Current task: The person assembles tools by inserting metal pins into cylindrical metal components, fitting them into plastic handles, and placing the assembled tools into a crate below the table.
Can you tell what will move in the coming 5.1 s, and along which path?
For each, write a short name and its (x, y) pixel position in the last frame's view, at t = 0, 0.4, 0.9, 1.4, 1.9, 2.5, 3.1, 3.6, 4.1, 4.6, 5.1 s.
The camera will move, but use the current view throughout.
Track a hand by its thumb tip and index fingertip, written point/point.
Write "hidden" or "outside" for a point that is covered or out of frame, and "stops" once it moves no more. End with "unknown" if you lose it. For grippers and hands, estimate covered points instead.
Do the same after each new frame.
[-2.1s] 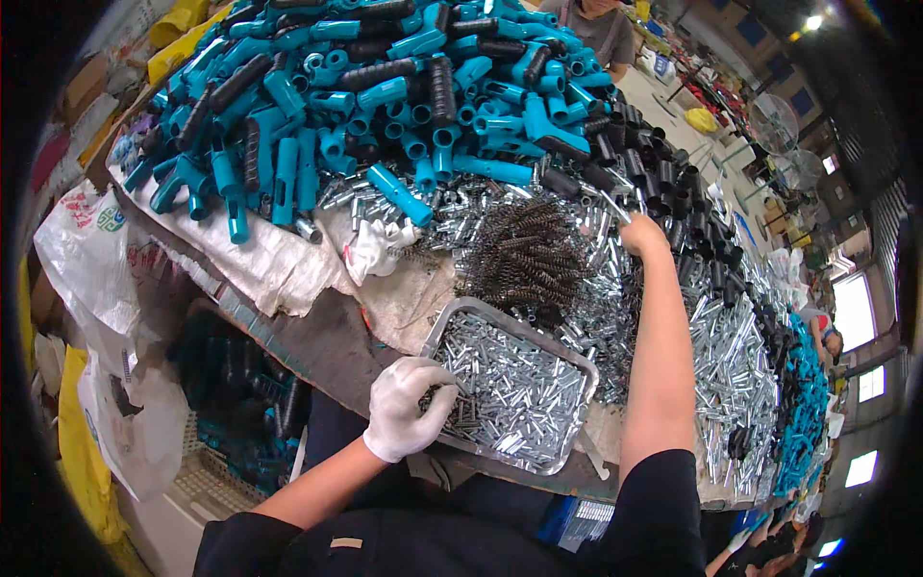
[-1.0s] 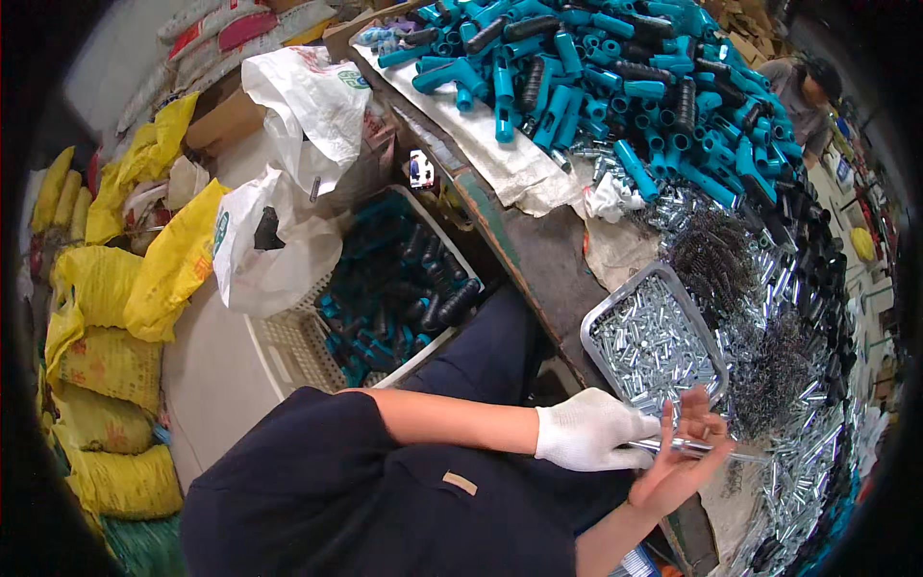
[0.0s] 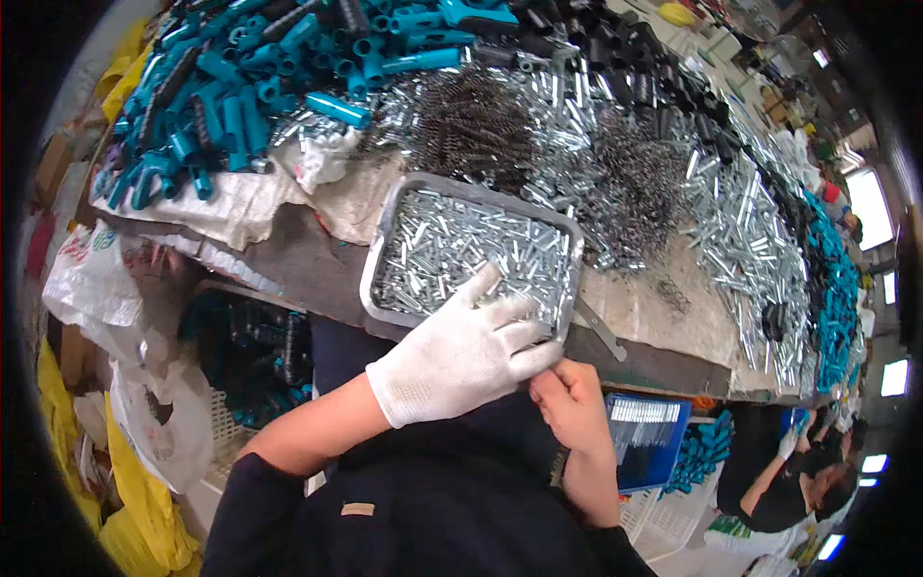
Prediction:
slotted silver metal tube: (510, 287) (491, 270) (488, 275) (481, 328) (522, 361) (494, 262) (481, 259) (523, 324) (461, 309) (452, 299) (489, 300)
short metal cylinder: hidden (597, 267) (632, 269) (577, 343) (563, 365) hidden hidden hidden hidden hidden hidden
thin steel plunger rod: hidden hidden hidden hidden hidden hidden hidden (709, 392) (521, 292) (591, 269) (565, 274)
left hand: (509, 370)/(540, 335) (476, 284)/(472, 276) (478, 289)/(472, 281) (471, 354)/(473, 310) (520, 378)/(509, 353) (475, 275)/(476, 287) (466, 271)/(467, 285) (548, 340)/(533, 330) (471, 327)/(453, 326) (425, 310)/(426, 317) (446, 312)/(444, 314)
right hand: (542, 367)/(535, 385) (595, 275)/(608, 260) (619, 261)/(636, 246) (564, 354)/(572, 323) (555, 379)/(566, 346) (623, 429)/(625, 430) (603, 419)/(607, 420) (700, 397)/(696, 387) (533, 292)/(523, 283) (617, 270)/(603, 259) (589, 269)/(579, 258)

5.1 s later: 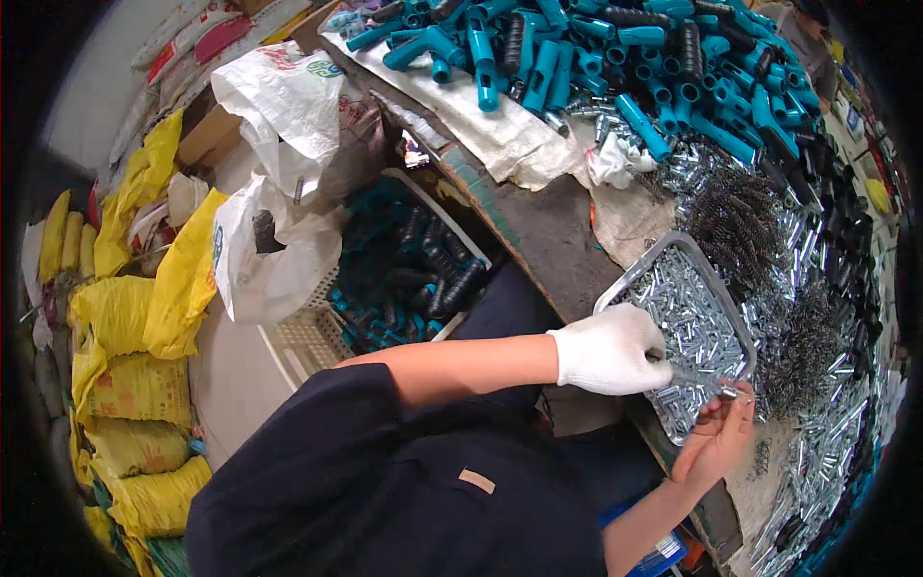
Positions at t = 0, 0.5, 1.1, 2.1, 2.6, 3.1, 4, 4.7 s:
teal plastic sleeve: (643, 127) (643, 127) (643, 127) (643, 127) (687, 172) (719, 431) (692, 405) (707, 335)
left hand: (658, 366)/(645, 363) (673, 368)/(656, 367) (690, 377)/(663, 381) (678, 344)/(656, 342) (684, 342)/(656, 340) (664, 375)/(641, 370) (677, 382)/(653, 380) (693, 354)/(692, 337)
right hand: (748, 399)/(745, 385) (750, 399)/(747, 386) (739, 386)/(732, 358) (674, 174)/(683, 137) (700, 200)/(713, 182) (748, 444)/(739, 440) (735, 409)/(714, 397) (687, 395)/(694, 382)

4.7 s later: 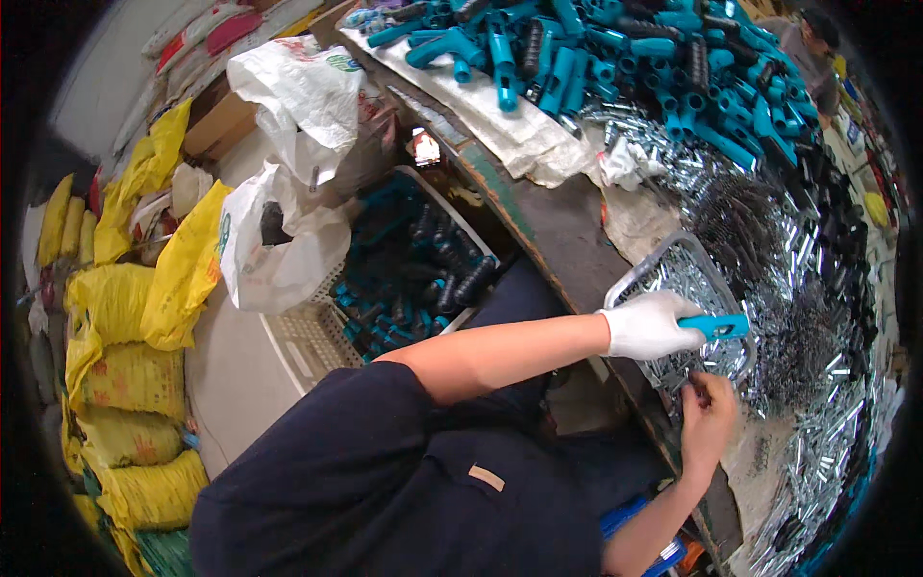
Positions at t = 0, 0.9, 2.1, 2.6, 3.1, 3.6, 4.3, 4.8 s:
slotted silver metal tube: hidden hidden hidden hidden (681, 431) (673, 436) (665, 437) (658, 436)
teal plastic sleeve: (711, 327) (705, 334) (726, 352) (754, 376) (737, 383) (725, 380) (716, 378) (704, 374)
left hand: (698, 345)/(696, 331) (694, 351)/(697, 330) (711, 368)/(716, 349) (727, 357)/(714, 353) (687, 317)/(687, 316) (678, 326)/(676, 324) (679, 332)/(682, 331) (707, 339)/(715, 338)
right hand: (691, 388)/(698, 375) (741, 362)/(733, 364) (743, 363)/(742, 351) (768, 389)/(757, 358) (751, 390)/(735, 372) (741, 389)/(728, 361) (730, 389)/(719, 359) (717, 385)/(706, 363)

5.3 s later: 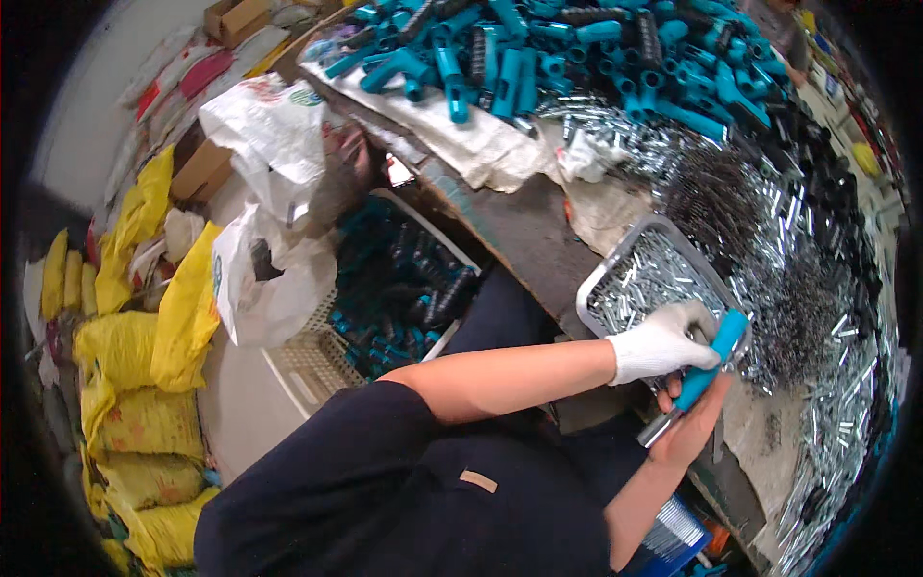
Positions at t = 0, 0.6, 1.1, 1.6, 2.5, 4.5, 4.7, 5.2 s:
slotted silver metal tube: (658, 428) (660, 429) (666, 440) (670, 434) (665, 451) hidden hidden (664, 425)
teal plastic sleeve: (710, 361) (710, 368) (714, 368) (736, 376) (729, 389) (653, 407) (666, 396) (693, 371)
black plastic collar: hidden hidden hidden hidden hidden (663, 373) (685, 367) (710, 342)
left hand: (714, 359)/(707, 351) (669, 316)/(665, 310) (714, 362)/(703, 353) (728, 373)/(694, 349) (719, 406)/(716, 382) (699, 346)/(685, 334) (710, 336)/(691, 321) (711, 216)/(708, 206)
right hand: (723, 374)/(707, 356) (730, 372)/(716, 345) (728, 374)/(709, 360) (754, 392)/(736, 349) (741, 407)/(714, 381) (666, 384)/(644, 380) (678, 357)/(670, 343) (722, 351)/(689, 335)

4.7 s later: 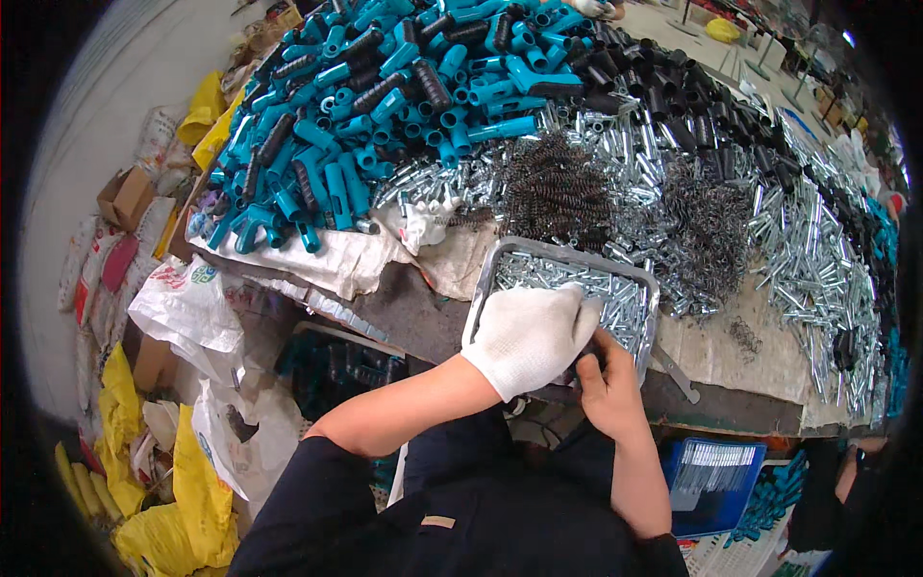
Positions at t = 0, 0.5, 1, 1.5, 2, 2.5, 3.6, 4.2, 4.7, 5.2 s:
slotted silver metal tube: hidden (607, 408) (609, 410) (614, 409) (609, 408) (613, 409) (601, 437) (595, 460) (635, 431) (604, 462)
teal plastic sleeve: (588, 386) (609, 348) (598, 362) (615, 354) (614, 353) (618, 355) (615, 377) (618, 395) (643, 376) (619, 395)
black plastic collar: (588, 353) (610, 315) (594, 332) (619, 325) (619, 323) (621, 320) (616, 335) (623, 357) (646, 334) (623, 356)
dark coil spring: hidden (541, 203) (587, 291) (608, 261) hidden hidden hidden hidden hidden hidden
teal pistol handle with black grip: (309, 185) (309, 185) (309, 185) (309, 185) (308, 169) (540, 172) (625, 237) (676, 258) (637, 265) (619, 254)
left hand: (591, 317)/(571, 313) (548, 209)/(545, 200) (579, 281)/(564, 273) (585, 261)/(591, 244) (331, 165)/(306, 161) (532, 187)/(516, 181) (645, 242)/(608, 248) (633, 206)/(646, 231) (621, 236)/(592, 240) (618, 256)/(616, 255)
right hand: (576, 349)/(570, 338) (624, 317)/(589, 320) (608, 332)/(578, 334) (634, 326)/(602, 325) (635, 325)/(604, 323) (636, 325)/(603, 320) (633, 332)/(589, 339) (657, 348)/(588, 349) (673, 333)/(632, 324) (651, 352)/(582, 360)

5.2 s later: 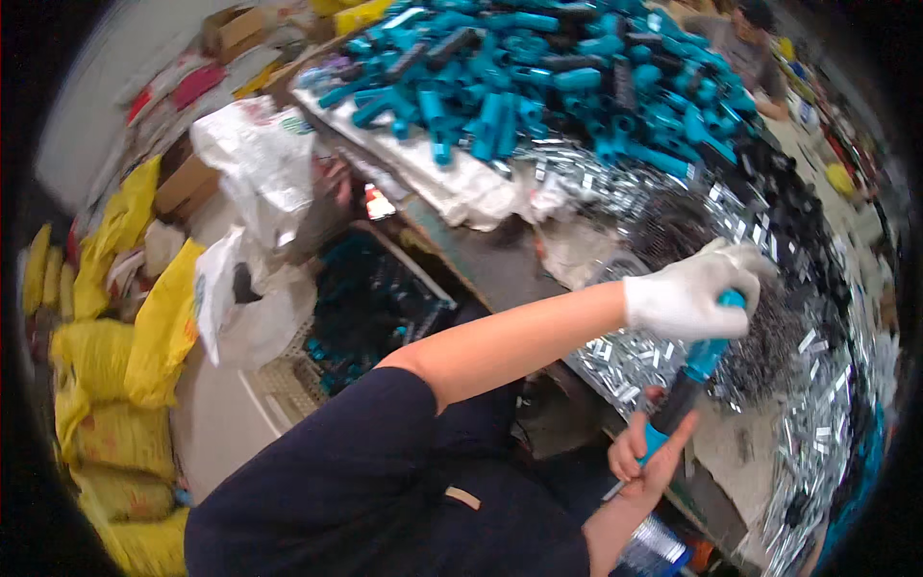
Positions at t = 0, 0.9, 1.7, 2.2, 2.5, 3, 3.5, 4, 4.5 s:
slotted silver metal tube: (614, 489) hidden hidden hidden (671, 459) (667, 415) (657, 426) (667, 431) (669, 425)
teal plastic sleeve: (656, 436) (651, 452) (681, 446) (651, 430) (716, 465) (693, 454) (691, 462) stops
black plastic collar: (676, 404) (667, 417) (695, 424) (678, 405) (751, 469) (713, 481) stops
teal pistol handle with black grip: (721, 320) (721, 342) (747, 332) (774, 326) (787, 468) (733, 500) (741, 494) (735, 498) (731, 501)
left hand: (737, 321)/(727, 319) (740, 298)/(741, 329) (749, 361)/(740, 287) (769, 354)/(778, 335) (575, 176)/(561, 169) (612, 220)/(605, 211) (636, 407)/(623, 411) (655, 412)/(667, 399) (658, 407)/(683, 371)
right hand: (697, 412)/(644, 391) (648, 428)/(625, 429) (680, 435)/(668, 415) (621, 421)/(617, 428) (725, 458)/(705, 439) (674, 432)/(681, 407) (657, 439)/(675, 418) (675, 440)/(678, 422) (679, 435)/(680, 421)

